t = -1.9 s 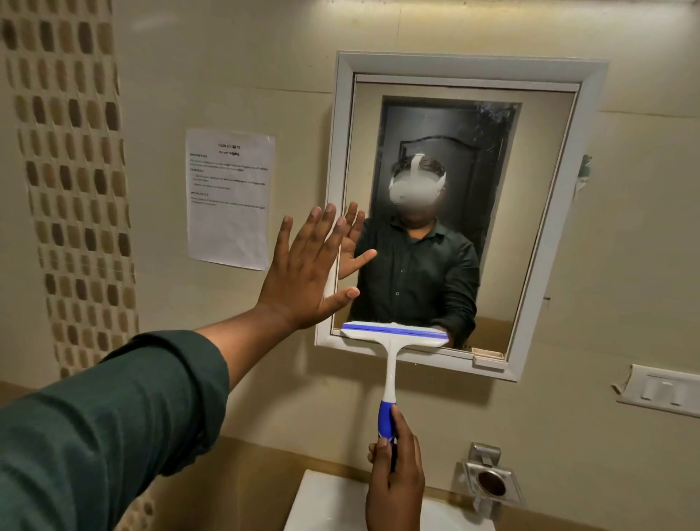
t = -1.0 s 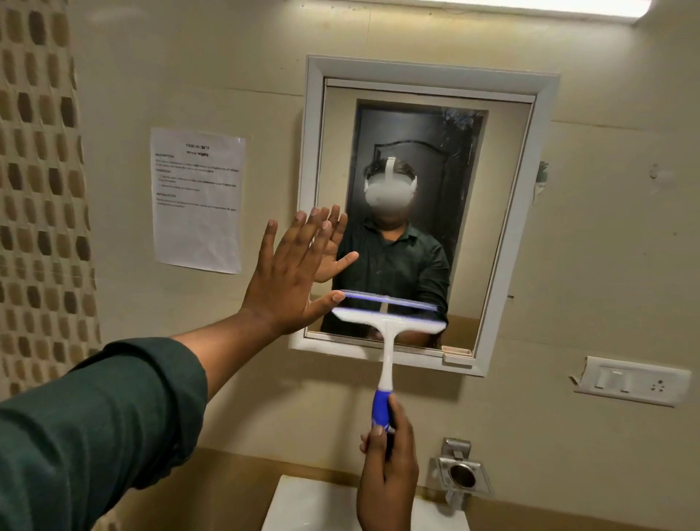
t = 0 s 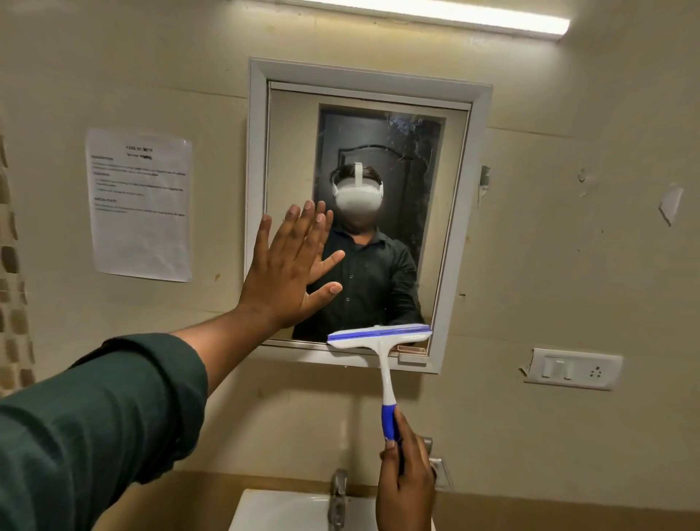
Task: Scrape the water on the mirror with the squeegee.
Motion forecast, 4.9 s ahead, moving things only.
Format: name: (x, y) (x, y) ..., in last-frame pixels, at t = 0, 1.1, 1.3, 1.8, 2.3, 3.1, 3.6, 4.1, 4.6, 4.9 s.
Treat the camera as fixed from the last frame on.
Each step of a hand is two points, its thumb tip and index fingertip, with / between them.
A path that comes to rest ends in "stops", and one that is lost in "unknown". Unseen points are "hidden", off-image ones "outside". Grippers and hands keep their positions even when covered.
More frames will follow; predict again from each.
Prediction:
white and blue squeegee: (386, 381) (410, 337) (413, 369) (369, 216) (421, 210) (433, 193) (390, 194) (476, 206) (427, 190) (384, 193)
left hand: (339, 275)/(321, 213) (340, 277)/(318, 215) (337, 277)/(315, 217) (338, 250)/(318, 185) (336, 268)/(318, 204) (363, 267)/(343, 200) (346, 269)/(329, 206) (359, 264)/(339, 198) (349, 273)/(331, 206) (330, 265)/(310, 199)
right hand: (386, 442)/(391, 406) (416, 393)/(425, 356) (419, 431)/(422, 393) (406, 246)/(399, 214) (463, 235)/(453, 205) (481, 214)/(471, 185) (434, 213)/(422, 182) (527, 223)/(514, 198) (476, 217)/(470, 183) (426, 217)/(418, 182)

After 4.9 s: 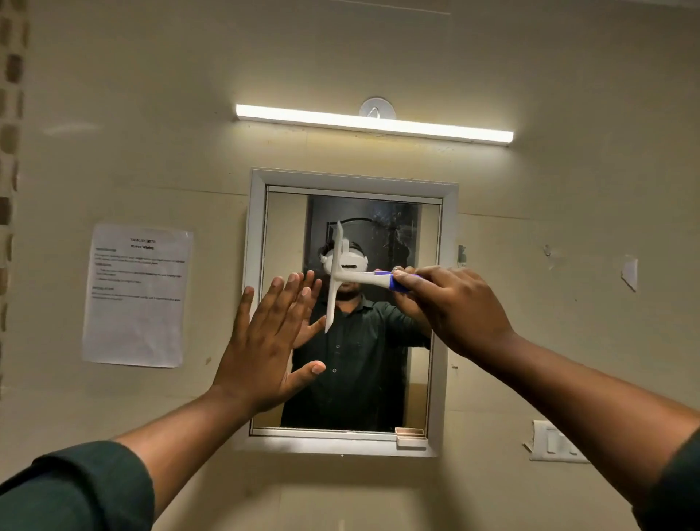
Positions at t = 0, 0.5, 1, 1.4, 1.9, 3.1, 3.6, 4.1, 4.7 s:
white and blue squeegee: (372, 279) (407, 281) (452, 289) (407, 269) (410, 256) (345, 295) (458, 356) (399, 366) (437, 411)
left hand: (325, 351)/(304, 288) (325, 353)/(306, 292) (331, 358)/(312, 296) (333, 356)/(314, 293) (338, 353)/(319, 290) (319, 351)/(296, 288) (329, 354)/(307, 290) (345, 362)/(323, 298) (344, 373)/(325, 309)
right hand: (412, 300)/(402, 269) (456, 297)/(438, 270) (502, 305)/(486, 284) (456, 286)/(441, 260) (458, 268)/(437, 243) (384, 323)/(368, 291) (503, 395)/(492, 366) (444, 398)/(432, 369) (481, 458)/(473, 424)

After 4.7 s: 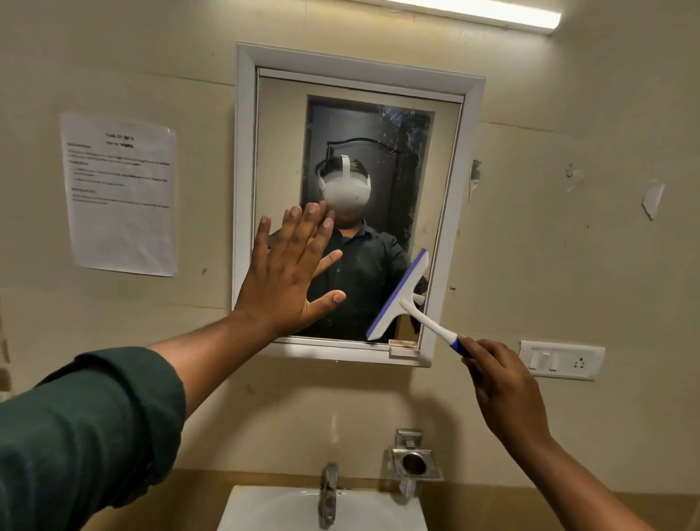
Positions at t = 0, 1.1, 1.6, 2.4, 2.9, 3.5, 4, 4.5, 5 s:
white and blue squeegee: (432, 325) (416, 363) (448, 310) (425, 243) (487, 221) (416, 191) (408, 186) (393, 191) (375, 179)
left hand: (342, 283)/(323, 217) (337, 297)/(317, 233) (327, 294)/(303, 231) (348, 285)/(327, 221) (350, 262)/(331, 192) (351, 252)/(334, 181) (347, 257)/(331, 185) (339, 259)/(324, 187) (320, 258)/(305, 185)
right hand: (469, 367)/(466, 337) (433, 417)/(436, 390) (506, 337)/(489, 315) (479, 250)/(459, 228) (547, 230)/(525, 209) (473, 190)/(448, 165) (466, 186)/(445, 162) (458, 187)/(428, 167) (439, 178)/(408, 149)

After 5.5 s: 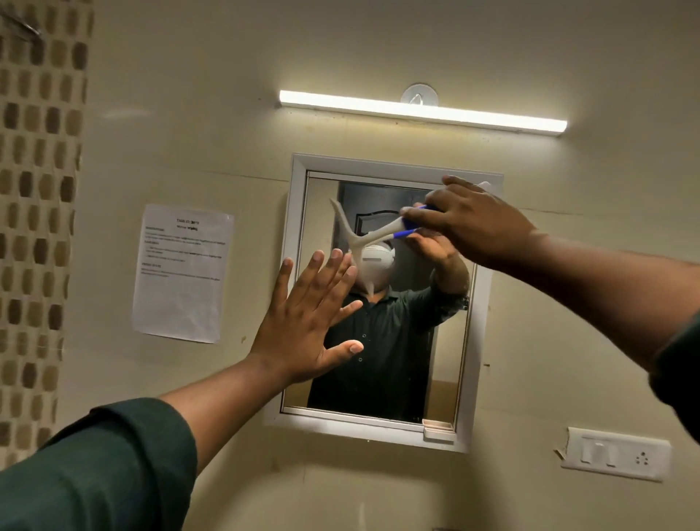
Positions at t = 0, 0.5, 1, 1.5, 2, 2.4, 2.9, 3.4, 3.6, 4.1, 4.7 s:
white and blue squeegee: (383, 232) (456, 224) (445, 232) (491, 239) (466, 260) (509, 253) (391, 242) (393, 294) (398, 341) (404, 438) (422, 262)
left hand: (362, 333)/(349, 266) (368, 318)/(352, 253) (374, 326)/(356, 261) (373, 335)/(355, 269) (378, 342)/(363, 278) (383, 341)/(367, 277) (364, 336)/(348, 270) (364, 350)/(349, 283) (361, 349)/(347, 282) (366, 353)/(353, 285) (373, 343)/(357, 275)
right hand: (429, 232)/(409, 206) (516, 221)/(488, 200) (505, 234)/(477, 211) (554, 247)/(530, 225) (527, 260)/(498, 239) (570, 265)/(548, 240) (410, 292)/(417, 256) (402, 346)/(410, 317) (402, 390)/(409, 364) (394, 495)/(405, 460) (424, 312)/(435, 279)

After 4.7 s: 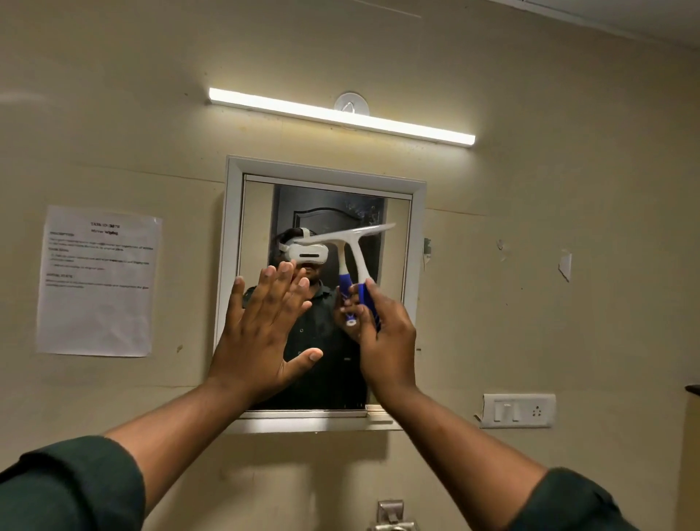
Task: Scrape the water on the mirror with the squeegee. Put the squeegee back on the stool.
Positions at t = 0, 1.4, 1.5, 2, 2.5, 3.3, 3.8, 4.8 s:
white and blue squeegee: (360, 263) (394, 431) (391, 411) (371, 299) (404, 357) (51, 506) outside outside
left hand: (318, 341)/(300, 278) (325, 381)/(300, 318) (327, 385)/(303, 322) (349, 383)/(318, 319) (320, 400)/(292, 321) outside outside outside
right hand: (363, 309)/(372, 278) (387, 492)/(399, 455) (388, 466)/(399, 431) (386, 343)/(388, 316) (422, 391)/(418, 364) outside/(96, 520) outside outside

